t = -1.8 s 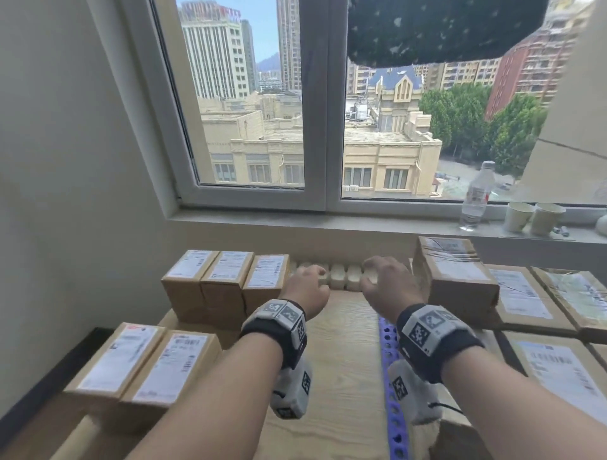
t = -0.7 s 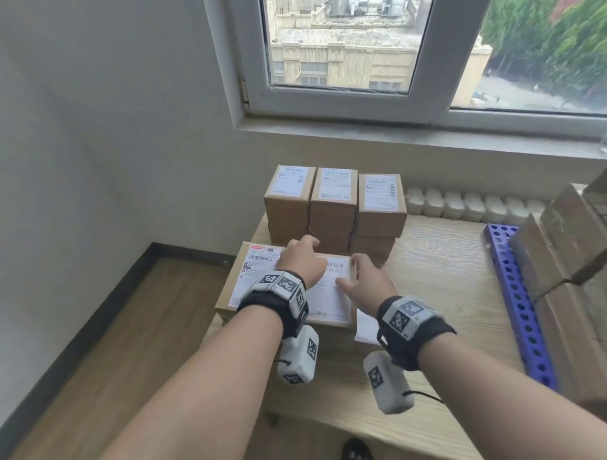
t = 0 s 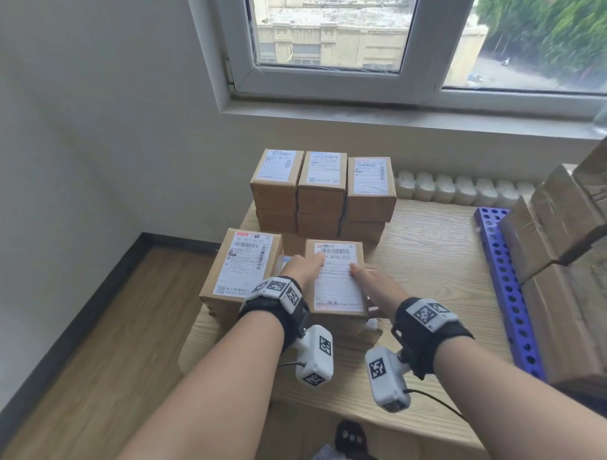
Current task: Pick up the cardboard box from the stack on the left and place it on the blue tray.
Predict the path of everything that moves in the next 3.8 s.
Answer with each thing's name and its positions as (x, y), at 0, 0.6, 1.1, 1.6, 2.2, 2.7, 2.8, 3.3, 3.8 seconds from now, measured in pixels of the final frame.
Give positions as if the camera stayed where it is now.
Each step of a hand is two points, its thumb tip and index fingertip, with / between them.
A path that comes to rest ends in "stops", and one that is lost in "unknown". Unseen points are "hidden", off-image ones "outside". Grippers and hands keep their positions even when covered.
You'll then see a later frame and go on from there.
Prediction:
cardboard box with white label: (336, 278) (390, 258) (578, 228) outside outside outside outside outside outside
left hand: (320, 251)/(306, 262) (367, 226)/(360, 230) (540, 195)/(504, 195) outside outside outside outside outside outside
right hand: (351, 262)/(345, 277) (410, 249)/(416, 243) (589, 215)/(572, 216) outside outside outside outside outside outside

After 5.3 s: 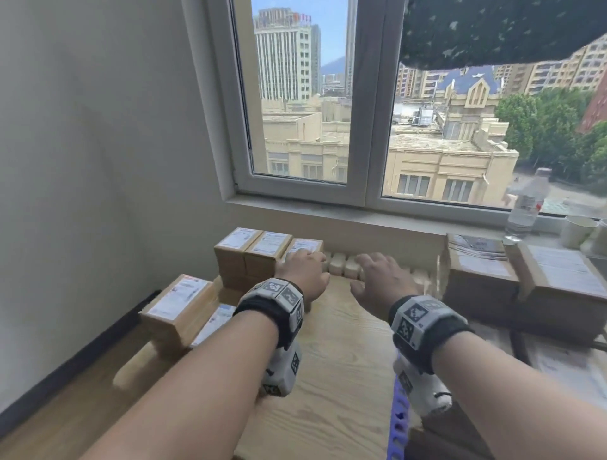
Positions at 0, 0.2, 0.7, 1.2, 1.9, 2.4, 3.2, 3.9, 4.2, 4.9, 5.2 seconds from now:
cardboard box with red-marked label: (178, 307) (178, 307) (178, 307) (178, 307) (178, 298) (215, 297) (409, 331) outside outside outside outside
left hand: (327, 270)/(325, 256) (275, 269)/(276, 254) (189, 284)/(193, 274) (178, 284)/(168, 272) (177, 287)/(174, 295) (211, 281)/(217, 283) (397, 308)/(397, 311) outside outside (589, 264)/(576, 255) (585, 262)/(577, 249)
right hand: (351, 278)/(353, 259) (288, 281)/(295, 265) (207, 296)/(219, 282) (196, 295)/(213, 292) (187, 291)/(205, 292) (225, 296)/(245, 296) (439, 342)/(455, 339) outside outside outside outside

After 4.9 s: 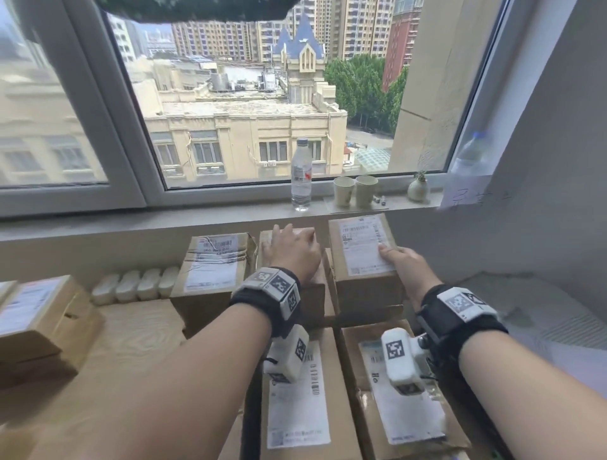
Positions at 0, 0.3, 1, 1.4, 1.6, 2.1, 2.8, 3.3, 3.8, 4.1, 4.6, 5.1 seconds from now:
left hand: (315, 241)/(313, 230) (312, 240)/(312, 224) (315, 241)/(312, 226) (297, 251)/(291, 233) (272, 254)/(265, 237) (153, 317)/(151, 291) outside outside outside outside outside outside
right hand: (376, 244)/(381, 250) (367, 245)/(368, 255) (371, 249)/(380, 239) (330, 263)/(328, 245) (305, 268)/(306, 245) (183, 327)/(194, 298) outside outside outside outside outside outside

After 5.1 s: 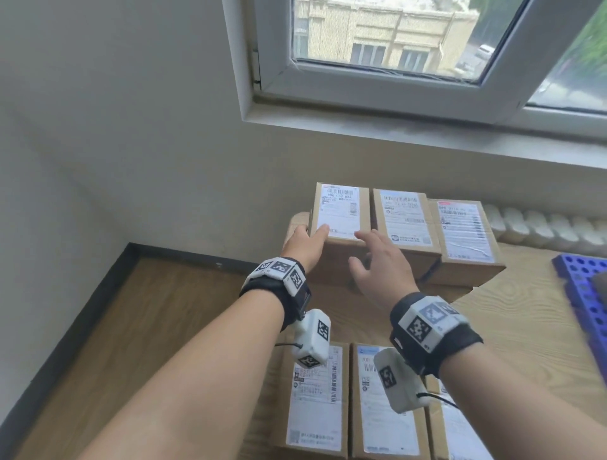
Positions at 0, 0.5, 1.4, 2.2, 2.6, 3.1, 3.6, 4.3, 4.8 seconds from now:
cardboard box with white label: (340, 220) (330, 220) (430, 248) outside outside outside outside outside outside
left hand: (329, 222)/(314, 227) (313, 222)/(306, 231) (411, 275)/(398, 260) outside outside outside outside outside outside
right hand: (351, 255)/(355, 230) (349, 249)/(353, 224) (482, 275)/(477, 255) outside outside outside outside outside outside

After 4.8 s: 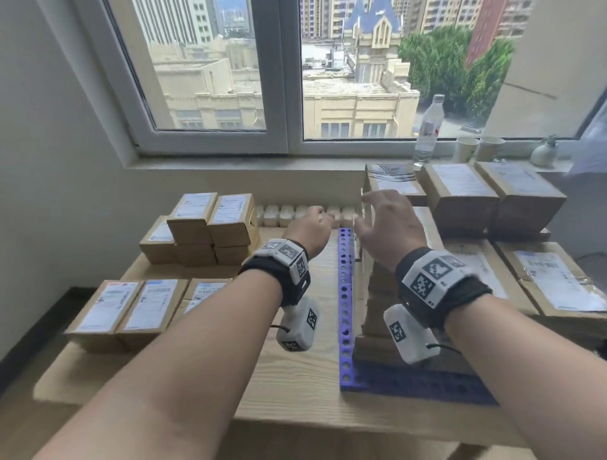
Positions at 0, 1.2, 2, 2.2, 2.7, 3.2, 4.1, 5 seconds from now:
cardboard box with white label: (191, 215) (191, 215) (191, 207) (185, 205) (158, 206) (175, 216) (384, 170) (503, 237)
left hand: (329, 212)/(320, 209) (170, 212)/(168, 207) (185, 213)/(184, 216) (178, 212)/(178, 214) (149, 200)/(145, 207) (165, 206)/(160, 206) (370, 149)/(360, 160) (441, 216)/(423, 198)
right hand: (356, 214)/(361, 197) (191, 218)/(199, 210) (196, 213)/(204, 204) (190, 209)/(199, 199) (171, 211)/(184, 197) (187, 217)/(208, 206) (407, 169)/(413, 172) (526, 220)/(504, 238)

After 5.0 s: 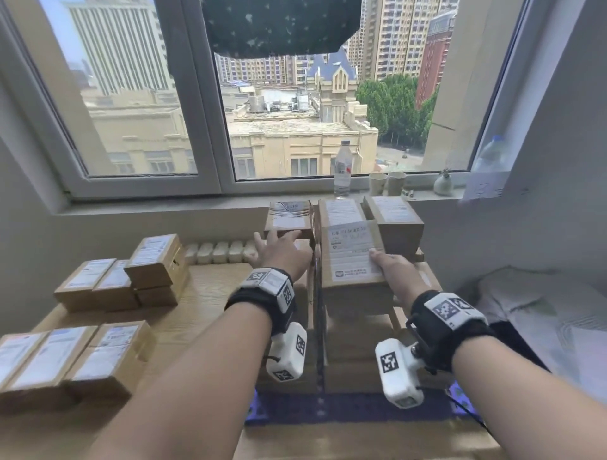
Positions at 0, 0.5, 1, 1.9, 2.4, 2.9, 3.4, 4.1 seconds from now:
left hand: (309, 247)/(301, 232) (312, 258)/(296, 245) (316, 254)/(304, 239) (287, 264)/(280, 246) (159, 301)/(165, 285) (69, 332)/(81, 320) (94, 304)/(101, 296) (142, 262)/(138, 265)
right hand: (365, 247)/(364, 262) (367, 255)/(367, 267) (352, 257)/(368, 238) (314, 259)/(311, 251) (166, 297)/(165, 292) (89, 341)/(95, 336) (121, 307)/(125, 303) (160, 256)/(161, 262)

